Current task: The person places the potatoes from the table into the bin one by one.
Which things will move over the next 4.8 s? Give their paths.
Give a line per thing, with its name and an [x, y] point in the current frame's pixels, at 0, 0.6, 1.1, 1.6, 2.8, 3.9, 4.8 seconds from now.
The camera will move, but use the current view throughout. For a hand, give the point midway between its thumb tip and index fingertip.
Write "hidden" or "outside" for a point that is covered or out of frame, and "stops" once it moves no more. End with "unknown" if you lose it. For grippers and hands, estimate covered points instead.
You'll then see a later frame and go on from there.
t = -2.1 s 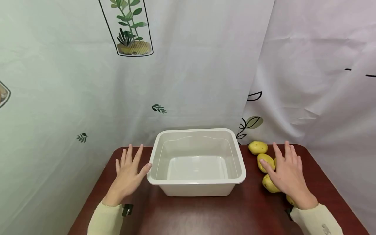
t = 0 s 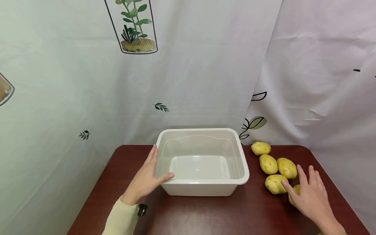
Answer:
yellow potato: [298, 196] [298, 196] [298, 196] [299, 196] [300, 195] [300, 188] [295, 177]
right hand: [293, 174] [296, 181] [297, 187] [302, 192] [304, 197] [305, 187] [300, 176]

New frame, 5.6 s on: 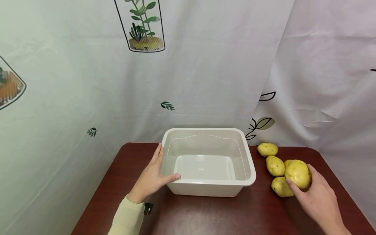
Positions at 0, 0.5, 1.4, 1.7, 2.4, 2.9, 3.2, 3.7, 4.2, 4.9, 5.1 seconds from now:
yellow potato: [298, 174] [293, 171] [281, 167] [278, 165] [269, 160] [263, 159] [259, 158] [252, 157] [246, 157] [241, 157] [239, 159]
right hand: [302, 173] [296, 171] [282, 167] [279, 164] [270, 161] [263, 160] [259, 159] [252, 157] [245, 158] [238, 159] [237, 160]

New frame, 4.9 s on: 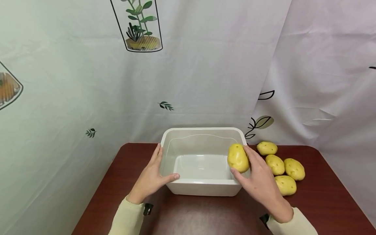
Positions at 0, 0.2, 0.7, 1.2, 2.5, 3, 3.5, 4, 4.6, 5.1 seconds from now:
yellow potato: [239, 158] [237, 159] [237, 161] [227, 160] stops
right hand: [237, 159] [236, 160] [235, 161] [237, 161] [261, 160] [266, 162] [271, 164] [274, 169] [277, 172] [278, 175]

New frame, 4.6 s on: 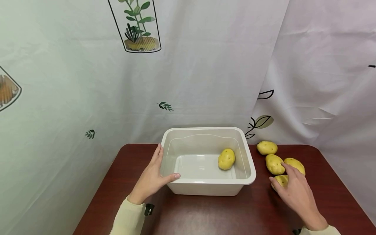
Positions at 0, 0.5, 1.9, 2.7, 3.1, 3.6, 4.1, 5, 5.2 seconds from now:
right hand: [277, 172] [278, 175] [281, 180] stops

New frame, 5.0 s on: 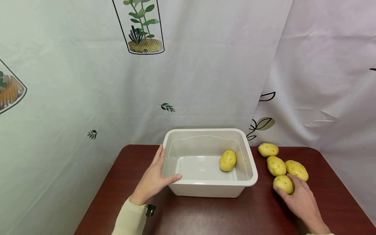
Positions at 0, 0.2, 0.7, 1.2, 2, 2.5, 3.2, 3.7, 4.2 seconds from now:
yellow potato: [284, 185] [284, 184] [283, 183] [283, 182] [282, 178] [280, 175] [280, 172] [278, 170] [277, 168]
right hand: [282, 182] [282, 182] [282, 180] [281, 179] [280, 175] [278, 173] [277, 170] [277, 168] [275, 166]

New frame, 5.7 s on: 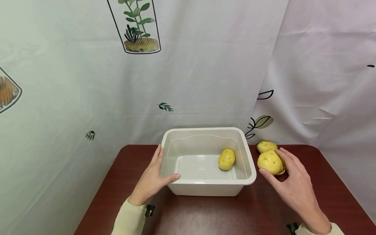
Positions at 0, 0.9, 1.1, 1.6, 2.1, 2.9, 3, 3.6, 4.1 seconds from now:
yellow potato: [270, 163] [265, 161] [263, 161] [258, 160] [254, 160] [246, 159] [245, 159] [240, 160] [238, 159]
right hand: [268, 161] [262, 161] [260, 160] [255, 161] [249, 161] [241, 160] [241, 160] [236, 160] [234, 160]

